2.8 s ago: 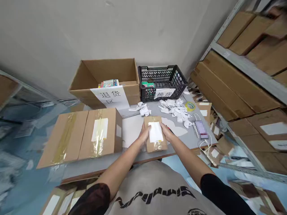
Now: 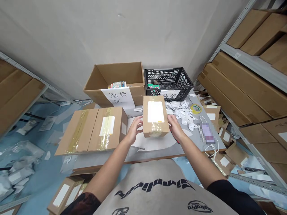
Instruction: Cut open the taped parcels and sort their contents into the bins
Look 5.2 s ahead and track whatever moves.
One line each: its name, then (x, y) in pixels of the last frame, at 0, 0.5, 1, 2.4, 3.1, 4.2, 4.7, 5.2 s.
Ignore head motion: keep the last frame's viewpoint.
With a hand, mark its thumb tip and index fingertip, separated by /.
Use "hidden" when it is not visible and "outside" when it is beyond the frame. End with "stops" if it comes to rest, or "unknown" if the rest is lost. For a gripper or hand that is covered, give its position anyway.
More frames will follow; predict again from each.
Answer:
small taped cardboard parcel with white label: (155, 116) (155, 132) (153, 127) (153, 129) (149, 131) (159, 129) stops
left hand: (140, 120)/(143, 118) (149, 134)/(147, 129) (141, 127)/(143, 125) (142, 133)/(141, 130) unknown

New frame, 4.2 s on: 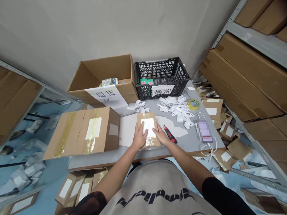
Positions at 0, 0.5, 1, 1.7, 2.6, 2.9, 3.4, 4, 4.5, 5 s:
small taped cardboard parcel with white label: (148, 130) (148, 129) (146, 129) (144, 131) (149, 135) (149, 132) (148, 133) (148, 130) (147, 130) (139, 134)
red and black utility knife: (170, 134) (169, 132) hidden hidden hidden hidden (168, 137) (167, 135) (165, 135) (159, 136)
left hand: (147, 130)/(143, 122) (146, 131)/(142, 124) (145, 131)/(133, 120) (132, 139)/(134, 132) (139, 137)/(139, 128) (135, 136)/(138, 131) (142, 136)/(140, 132) (145, 136)/(148, 128) (145, 137)/(146, 129) (145, 151)/(141, 138)
right hand: (153, 128)/(154, 121) (169, 132)/(168, 129) unknown

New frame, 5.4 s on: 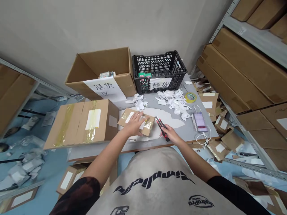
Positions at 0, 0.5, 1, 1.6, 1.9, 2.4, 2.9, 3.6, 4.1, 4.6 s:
left hand: (141, 136)/(147, 117) (145, 137)/(150, 117) (147, 137)/(149, 116) stops
right hand: (161, 127)/(161, 129) (163, 131)/(160, 125) (161, 131)/(159, 125) (160, 130)/(159, 124) (160, 131)/(159, 124) (159, 132)/(158, 126) (159, 131)/(159, 124) (159, 128)/(159, 122) stops

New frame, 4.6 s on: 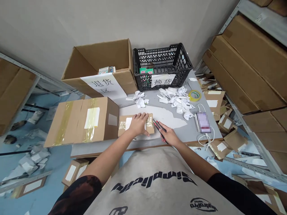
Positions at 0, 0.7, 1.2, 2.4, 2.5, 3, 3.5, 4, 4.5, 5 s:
small taped cardboard parcel with white label: (136, 125) (137, 124) (138, 124) (141, 123) (144, 121) (145, 119) (146, 119) (144, 122) stops
red and black utility knife: (160, 130) (162, 132) (164, 136) (167, 123) (168, 117) (157, 130) (169, 115) (171, 130) (169, 128) (167, 127)
left hand: (149, 136)/(149, 114) (149, 136)/(150, 114) (148, 136)/(149, 114) (147, 137)/(156, 120) (144, 136)/(157, 127) (144, 119)/(140, 110) (147, 132)/(151, 112) (153, 134)/(156, 112) (153, 133)/(156, 112) unknown
right hand: (160, 129)/(159, 122) (160, 133)/(159, 125) (163, 135)/(159, 128) (165, 122)/(165, 120) (164, 117)/(166, 117) (152, 129)/(154, 125) (164, 115)/(167, 115) (169, 127)/(167, 125) (167, 127)/(165, 119) (166, 125)/(164, 118)

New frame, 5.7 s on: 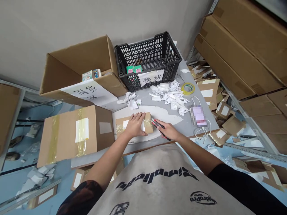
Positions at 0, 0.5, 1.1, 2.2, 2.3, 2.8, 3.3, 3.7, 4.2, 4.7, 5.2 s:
red and black utility knife: (160, 128) (162, 129) (166, 133) (134, 122) (132, 121) (128, 122) hidden hidden hidden (151, 125) (156, 126)
left hand: (146, 135)/(146, 113) (146, 136)/(146, 114) (147, 137)/(146, 114) (129, 131)/(126, 125) (131, 135)/(129, 128) (135, 136)/(130, 128) (134, 136)/(130, 128) (134, 136)/(130, 128) (133, 136)/(130, 128) (145, 138)/(142, 125) (146, 137)/(144, 125)
right hand: (158, 128)/(156, 120) (159, 130)/(156, 121) (163, 132)/(160, 124) (134, 125)/(132, 120) (131, 124)/(129, 120) (133, 125)/(125, 120) (136, 128)/(128, 121) (142, 131)/(132, 122) (152, 128)/(143, 123) (159, 128)/(149, 123) (167, 129)/(155, 124)

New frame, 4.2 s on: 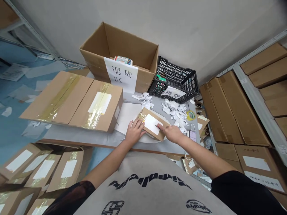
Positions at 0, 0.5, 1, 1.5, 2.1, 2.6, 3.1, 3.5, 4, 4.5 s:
red and black utility knife: hidden (165, 129) (169, 132) (172, 134) (175, 131) (170, 126) (168, 126) (171, 130) (171, 128) (164, 134)
left hand: (146, 132)/(146, 124) (157, 138)/(159, 126) (155, 138)/(158, 127) (153, 135)/(157, 127) (154, 135)/(158, 128) (153, 133)/(159, 127) (160, 146)/(162, 135) (161, 144)/(163, 134) (161, 142)/(163, 130) (155, 135)/(154, 136)
right hand: (167, 132)/(159, 125) (172, 135)/(163, 127) (179, 138)/(168, 130) (178, 140)/(170, 131) (173, 136)/(176, 124) (166, 133)/(169, 120) (164, 133)/(170, 121) (168, 131)/(168, 125) (165, 134)/(169, 126) (160, 140)/(163, 132)

